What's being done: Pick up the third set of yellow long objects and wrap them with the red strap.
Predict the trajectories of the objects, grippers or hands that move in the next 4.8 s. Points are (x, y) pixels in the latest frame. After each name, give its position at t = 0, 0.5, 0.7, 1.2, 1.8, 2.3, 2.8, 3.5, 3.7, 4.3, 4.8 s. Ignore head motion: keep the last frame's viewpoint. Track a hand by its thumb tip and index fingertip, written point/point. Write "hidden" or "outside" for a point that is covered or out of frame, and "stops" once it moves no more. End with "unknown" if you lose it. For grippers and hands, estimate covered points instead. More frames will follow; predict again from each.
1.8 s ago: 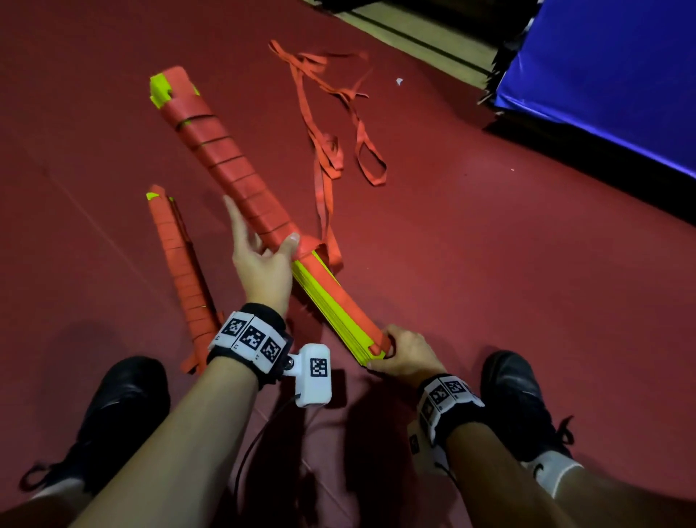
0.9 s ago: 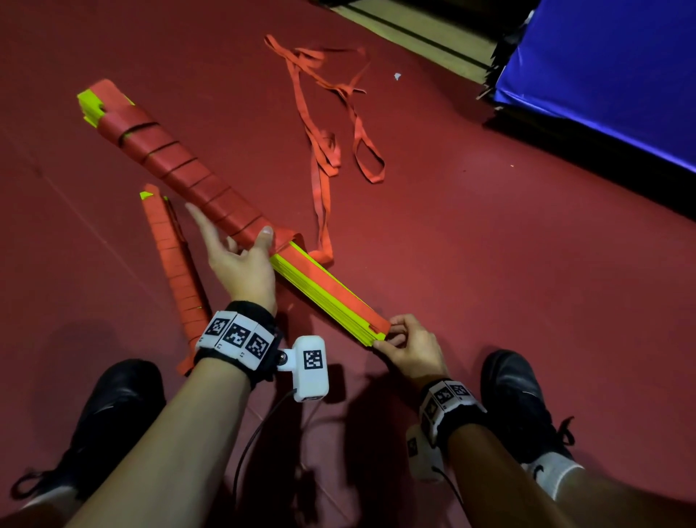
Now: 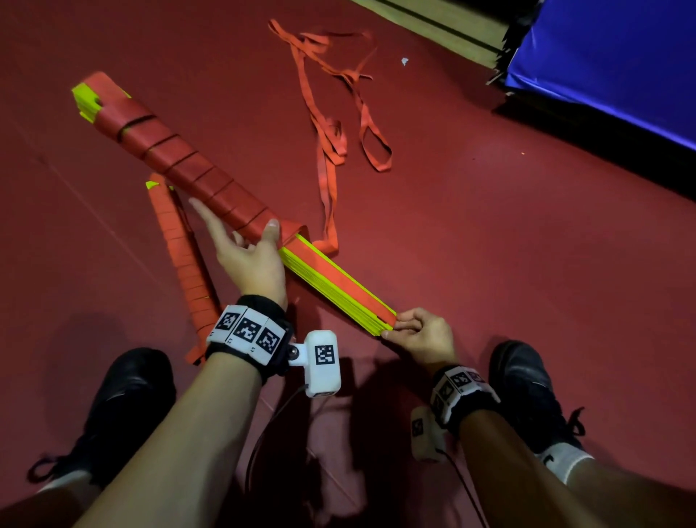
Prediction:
bundle of yellow slats partly wrapped in red: (239, 209) (315, 209) (318, 215) (323, 221) (324, 226) (325, 231) (321, 224) (317, 229) (314, 230) stops
long red strap: (326, 174) (326, 174) (341, 143) (303, 105) (307, 122) (351, 218) (349, 208) (343, 221) (341, 221) (335, 195) (343, 194)
left hand: (277, 225)/(195, 203) (324, 241)/(284, 170) (325, 250)/(288, 174) (321, 260)/(301, 177) (335, 253)/(310, 182) (330, 245)/(300, 187) (343, 243)/(332, 196) (325, 244)/(307, 195) (339, 240)/(318, 194) (314, 257)/(293, 221) (328, 266)/(312, 223)
right hand: (380, 340)/(396, 326) (325, 252)/(329, 217) (331, 258)/(335, 252) (335, 268)/(353, 268) (337, 271)/(335, 270) (341, 272)/(339, 272) (323, 274)/(334, 258) (338, 280)/(337, 274) (329, 284)/(325, 278) (322, 290)/(318, 296) (317, 298)/(336, 292)

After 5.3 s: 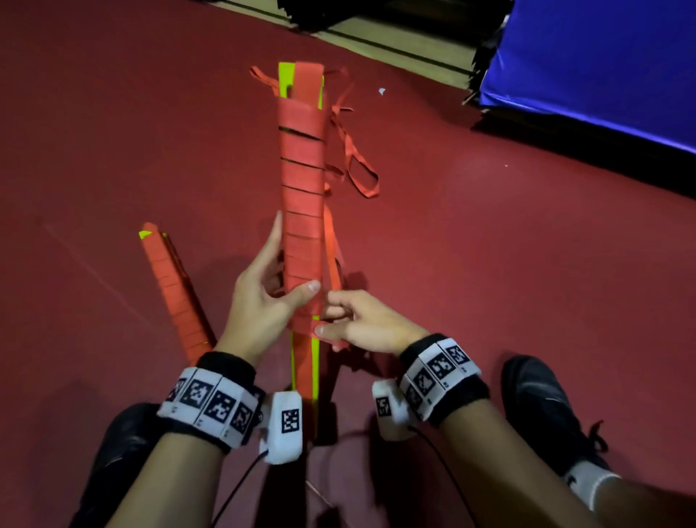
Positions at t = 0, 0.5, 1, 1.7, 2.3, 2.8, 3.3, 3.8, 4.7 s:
bundle of yellow slats partly wrapped in red: (303, 256) (294, 273) (300, 264) (294, 282) (288, 289) (274, 289) (280, 294) (273, 287) (279, 257)
long red strap: (329, 234) (322, 237) (329, 237) (325, 234) (326, 242) (322, 238) (321, 237) (321, 242) (304, 248)
left hand: (316, 284)/(278, 217) (313, 290)/(268, 226) (314, 296)/(283, 230) (304, 303)/(277, 243) (303, 303)/(273, 260) (294, 303)/(259, 248) (312, 298)/(258, 245) (296, 302)/(257, 246) (300, 289)/(260, 227)
right hand: (316, 331)/(314, 327) (325, 334)/(330, 339) (316, 332)/(304, 328) (318, 341)/(322, 334) (309, 344)/(309, 327) (310, 356)/(308, 342) (293, 359)/(319, 341) (315, 352)/(341, 351) (290, 348)/(301, 295)

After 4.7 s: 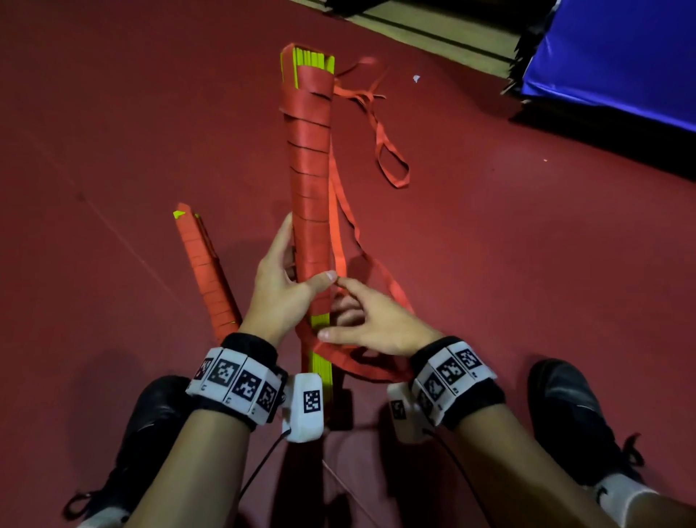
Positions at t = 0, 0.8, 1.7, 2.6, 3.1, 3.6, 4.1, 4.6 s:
bundle of yellow slats partly wrapped in red: (313, 242) (313, 243) (331, 241) (343, 240) (341, 238) (345, 246) (310, 262) (333, 258)
long red strap: (337, 234) (336, 240) (371, 260) (374, 266) (376, 266) (375, 264) (336, 243) (372, 266)
left hand: (331, 275)/(297, 211) (332, 274)/(296, 209) (348, 280)/(319, 212) (358, 280)/(347, 222) (346, 291)/(349, 246) (364, 285)/(317, 204) (328, 287)/(280, 213) (350, 289)/(310, 206)
right hand: (319, 332)/(330, 281) (356, 317)/(352, 319) (340, 326)/(344, 308) (350, 324)/(356, 321) (341, 325)/(343, 305) (331, 337)/(344, 307) (328, 344)/(345, 331) (344, 338)/(353, 332)

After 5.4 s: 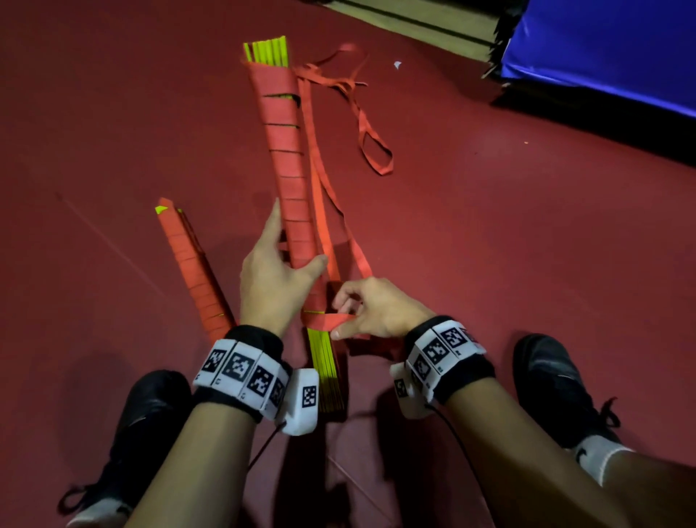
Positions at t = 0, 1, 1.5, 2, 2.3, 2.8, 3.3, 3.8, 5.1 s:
bundle of yellow slats partly wrapped in red: (298, 229) (323, 207) (332, 175) outside outside outside outside (343, 30) outside
long red strap: (323, 229) (357, 239) (364, 125) (416, 123) (426, 121) (417, 130) (408, 128) (372, 26) (408, 129)
left hand: (324, 258)/(286, 196) (330, 255)/(314, 207) (371, 206)/(316, 179) outside (412, 33)/outside (384, 66)/(357, 18) (373, 22)/outside (375, 47)/(361, 23) (380, 37)/outside
right hand: (332, 336)/(335, 314) (338, 317)/(343, 294) (353, 267)/(367, 243) (368, 83)/(387, 33) (384, 89)/(401, 48) (372, 108)/(386, 76) (373, 103)/(372, 72) (378, 104)/(385, 78) (374, 119)/(380, 113)

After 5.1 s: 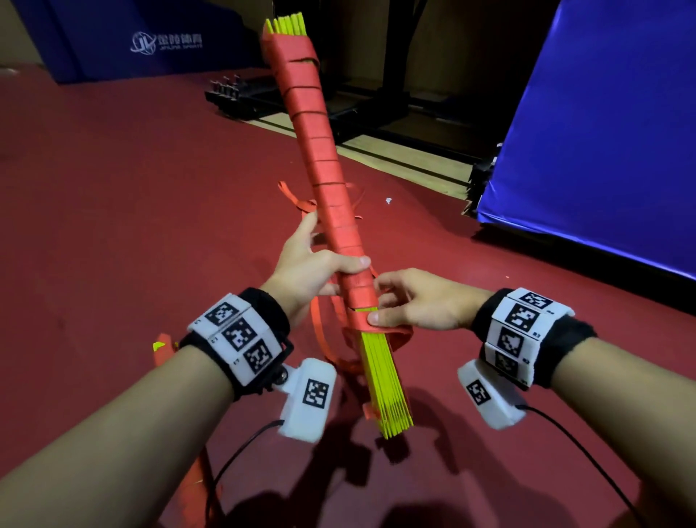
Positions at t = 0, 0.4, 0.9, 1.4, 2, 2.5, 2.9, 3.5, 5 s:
bundle of yellow slats partly wrapped in red: (341, 231) (344, 250) (335, 247) (326, 243) (328, 265) (351, 259) (338, 229) (335, 236) (328, 269)
long red strap: (394, 331) (375, 331) (368, 318) (362, 267) (375, 311) (391, 336) (387, 325) (370, 270) (361, 271)
left hand: (368, 265)/(345, 216) (360, 268)/(305, 179) (347, 265)/(300, 169) (332, 250)/(273, 171) (356, 286)/(269, 215) (363, 291)/(361, 230) (373, 281)/(351, 219) (357, 285)/(357, 243) (352, 287)/(315, 218)
right hand: (364, 324)/(369, 312) (382, 334)/(378, 318) (376, 322)/(376, 318) (377, 309)/(373, 309) (356, 326)/(364, 316) (372, 331)/(391, 320) (368, 323)/(367, 304) (371, 328)/(375, 329) (357, 349)/(368, 342)

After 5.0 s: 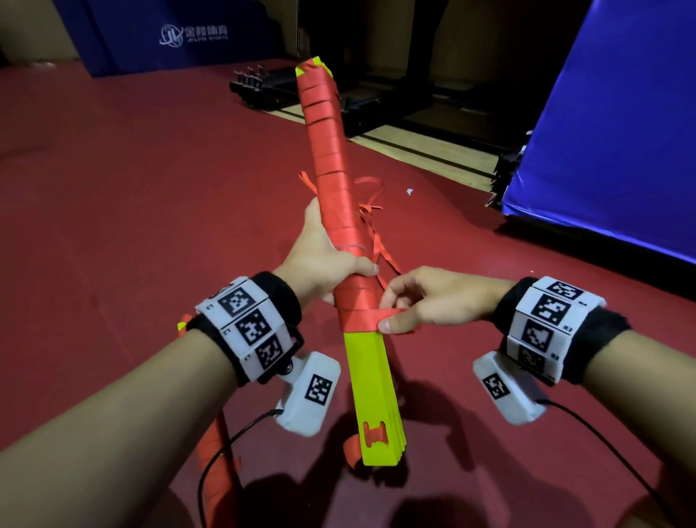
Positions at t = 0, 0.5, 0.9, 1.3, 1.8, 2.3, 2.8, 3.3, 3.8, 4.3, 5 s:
bundle of yellow slats partly wrapped in red: (349, 250) (354, 251) (356, 222) (338, 225) (323, 219) (316, 223) (327, 250) (321, 255) (341, 255) (343, 257) (330, 252)
left hand: (373, 269)/(338, 200) (396, 260)/(354, 213) (382, 286)/(352, 197) (375, 266)/(338, 219) (368, 267)/(319, 231) (365, 258)/(325, 233) (371, 267)/(335, 249) (359, 267)/(290, 245) (371, 276)/(311, 221) (374, 277)/(352, 234) (351, 273)/(338, 234)
right hand: (376, 330)/(388, 325) (376, 336)/(406, 316) (363, 336)/(363, 327) (363, 331)/(392, 323) (353, 326)/(370, 303) (360, 312)/(376, 313) (366, 312)/(380, 318) (355, 308)/(357, 306) (385, 318)/(390, 319) (361, 340)/(374, 326) (358, 325)/(358, 318)

